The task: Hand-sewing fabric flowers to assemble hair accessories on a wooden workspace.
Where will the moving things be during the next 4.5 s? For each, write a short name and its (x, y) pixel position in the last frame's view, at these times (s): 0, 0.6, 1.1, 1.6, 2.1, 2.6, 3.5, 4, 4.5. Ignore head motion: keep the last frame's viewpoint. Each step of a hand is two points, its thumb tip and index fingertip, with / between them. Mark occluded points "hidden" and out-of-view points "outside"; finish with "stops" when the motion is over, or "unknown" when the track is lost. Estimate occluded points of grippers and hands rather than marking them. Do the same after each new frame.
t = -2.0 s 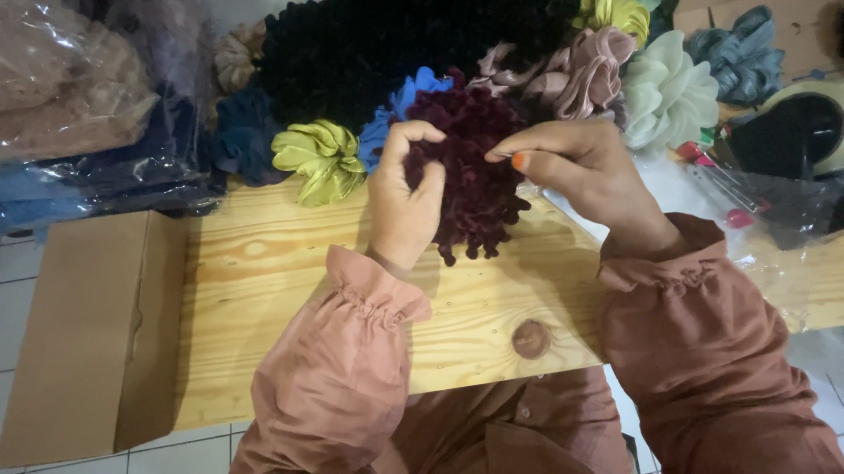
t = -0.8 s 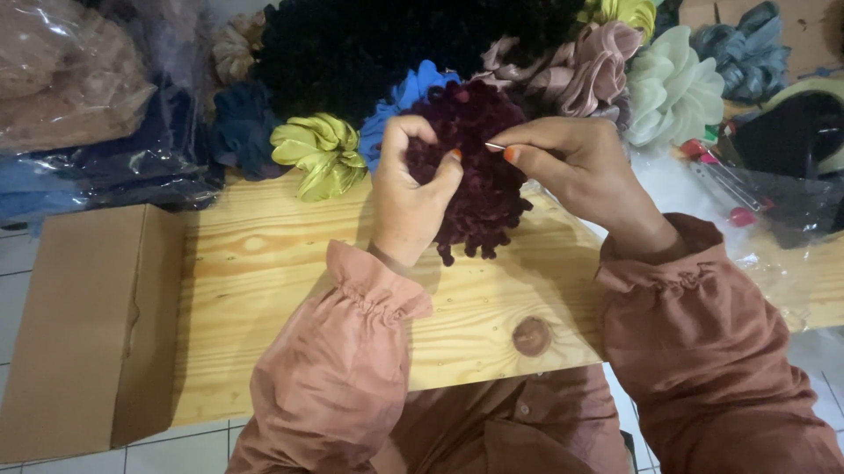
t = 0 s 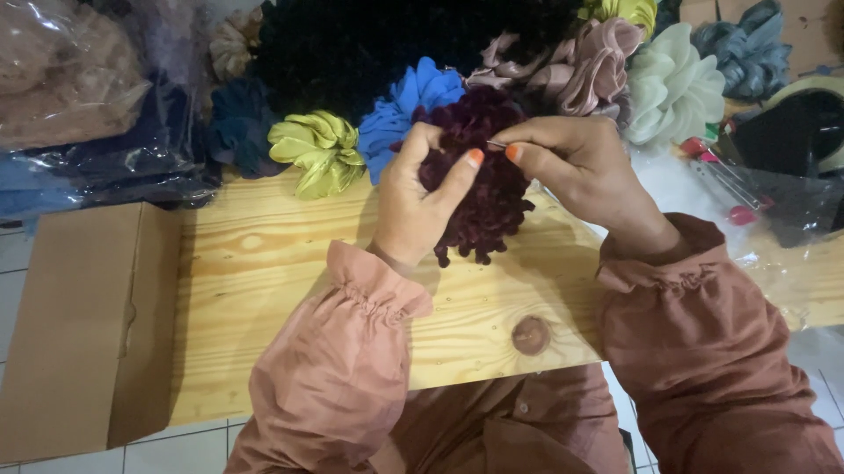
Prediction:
small metal thread snips: (500, 145) (502, 142) (500, 139) (500, 143) (500, 145) (500, 143) (524, 134) (517, 138) (502, 162)
left hand: (474, 159)/(457, 155) (452, 158)/(438, 137) (455, 145)/(444, 162) (469, 169)/(449, 134) (481, 155)/(459, 129) (461, 157)/(455, 147) (462, 181)/(462, 162) (457, 177)/(476, 135) (451, 149)/(452, 123)
right hand: (508, 150)/(492, 146) (510, 143)/(494, 139) (514, 144)/(495, 131) (512, 147)/(491, 137) (508, 148)/(488, 140) (510, 148)/(492, 143) (535, 133)/(514, 121) (525, 145)/(504, 141) (517, 171)/(496, 154)

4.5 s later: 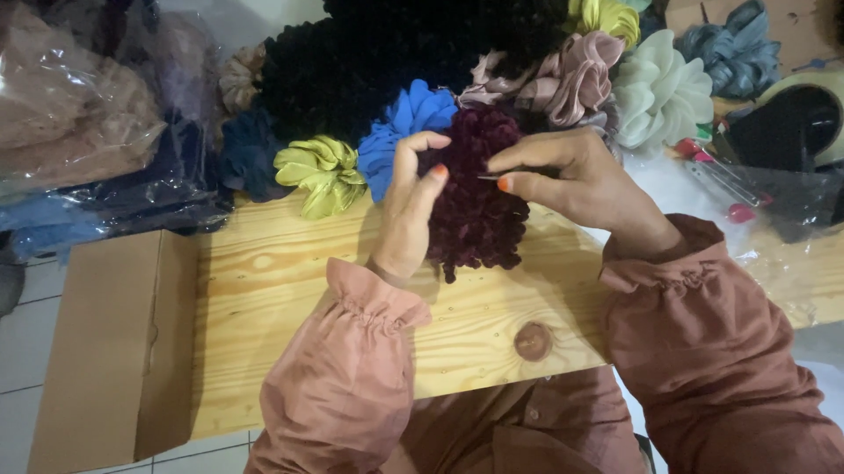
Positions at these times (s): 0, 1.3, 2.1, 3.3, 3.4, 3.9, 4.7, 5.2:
maroon ruffled fabric flower: (476, 188) (477, 194) (478, 189) (481, 191) (480, 190) (480, 144) (481, 158) (472, 161)
small metal thread snips: (491, 176) (493, 162) (503, 155) (504, 157) (505, 157) (512, 145) (490, 168) (502, 161)
left hand: (441, 167)/(442, 142) (466, 195)/(455, 163) (457, 190)/(445, 134) (449, 191)/(449, 171) (454, 190)/(448, 176) (443, 184)/(433, 153) (458, 181)/(441, 158) (442, 183)/(428, 139)
right hand: (505, 183)/(485, 169) (507, 166)/(488, 164) (514, 158)/(492, 146) (514, 157)/(497, 152) (516, 156)/(496, 150) (527, 147)/(508, 139) (500, 172)/(483, 161) (508, 159)/(490, 151)

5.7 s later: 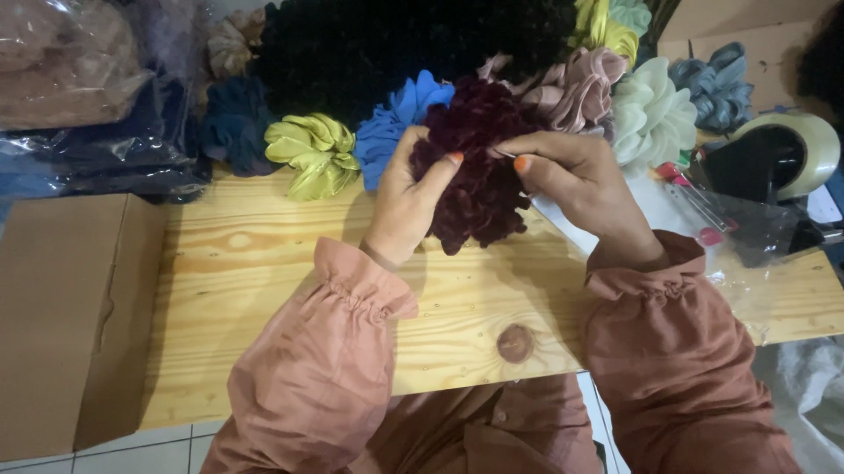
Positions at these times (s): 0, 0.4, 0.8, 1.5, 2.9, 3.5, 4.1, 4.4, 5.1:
small metal thread snips: (508, 155) (509, 151) (506, 157) (506, 162) (500, 164) (509, 156) (496, 175) (513, 160) (498, 168)
left hand: (455, 155)/(443, 142) (452, 160)/(453, 137) (443, 162)/(448, 140) (458, 159)/(432, 155) (454, 176)/(434, 149) (453, 175)/(432, 150) (464, 151)/(459, 148) (472, 151)/(457, 150) (463, 178)/(447, 156)
right hand: (519, 159)/(500, 148) (524, 159)/(501, 147) (517, 163)/(500, 150) (515, 165)/(497, 147) (509, 169)/(491, 150) (519, 165)/(502, 151) (506, 175)/(482, 162) (527, 168)/(504, 153) (511, 170)/(487, 159)

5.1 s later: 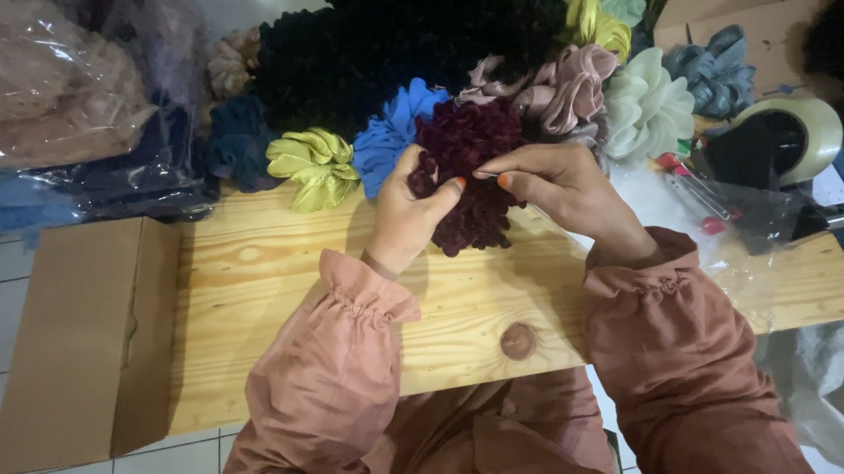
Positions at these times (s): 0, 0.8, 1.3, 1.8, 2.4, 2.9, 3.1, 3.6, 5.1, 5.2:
small metal thread snips: (489, 174) (498, 164) (494, 165) (492, 164) (488, 185) (497, 176) (507, 168) (505, 160) (495, 163) (495, 163)
left hand: (458, 183)/(441, 162) (450, 176)/(430, 159) (447, 174)/(428, 158) (445, 175)/(427, 156) (452, 174)/(423, 129) (454, 176)/(426, 138) (442, 173)/(418, 136) (438, 179)/(419, 135) (451, 162)/(433, 163) (453, 168)/(426, 165)
right hand: (502, 175)/(478, 166) (512, 166)/(491, 165) (506, 167)/(486, 160) (506, 166)/(487, 155) (498, 182)/(471, 159) (516, 183)/(492, 169) (517, 171)/(492, 160) (515, 163)/(494, 150) (510, 162)/(490, 161) (508, 161)/(490, 162)

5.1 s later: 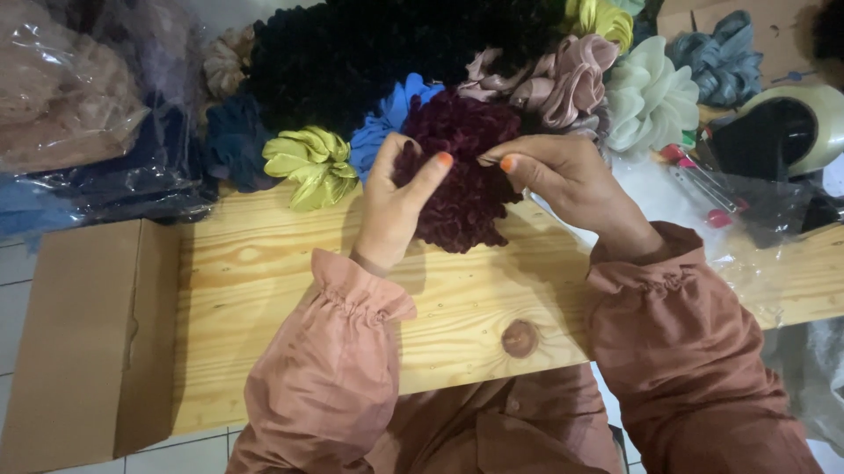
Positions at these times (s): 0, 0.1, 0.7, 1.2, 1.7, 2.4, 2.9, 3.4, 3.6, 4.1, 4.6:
small metal thread snips: (492, 159) (492, 159) (484, 186) (495, 158) (493, 159) (491, 159) (504, 148) (492, 168) stops
left hand: (448, 159)/(430, 160) (451, 165)/(422, 162) (452, 163)/(435, 167) (453, 184)/(435, 173) (454, 185)/(435, 175) (448, 182)/(432, 172) (446, 177)/(444, 129) (459, 165)/(439, 160) (460, 169)/(437, 164) (443, 160)/(422, 156) (447, 188)/(446, 114)
right hand: (507, 159)/(487, 158) (506, 157)/(487, 159) (498, 186)/(479, 167) (518, 167)/(489, 156) (505, 167)/(485, 159) (506, 161)/(486, 157) (521, 152)/(499, 131) (504, 167)/(485, 157) (509, 163)/(488, 152) (505, 165)/(487, 154) (504, 169)/(487, 160)

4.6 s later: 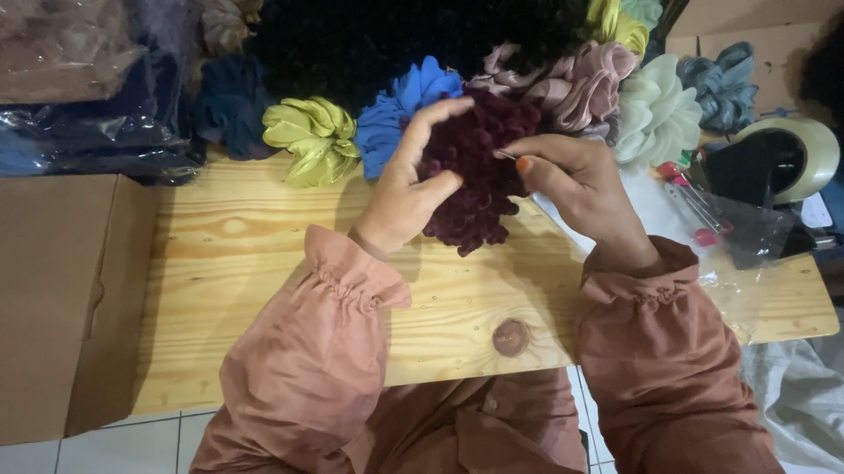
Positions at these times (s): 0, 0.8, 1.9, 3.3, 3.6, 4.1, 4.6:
small metal thread snips: (508, 155) (512, 157) (517, 160) (506, 196) (509, 174) (506, 158) (508, 164)
left hand: (458, 176)/(468, 99) (465, 171)/(452, 148) (472, 181)/(461, 155) (463, 157)/(436, 140) (477, 163)/(448, 139) (484, 171)/(461, 145) (454, 139)/(440, 173)
right hand: (519, 163)/(503, 152) (524, 161)/(503, 151) (530, 163)/(506, 144) (514, 194)/(488, 185) (519, 174)/(497, 155) (520, 161)/(502, 147) (520, 168)/(500, 153)

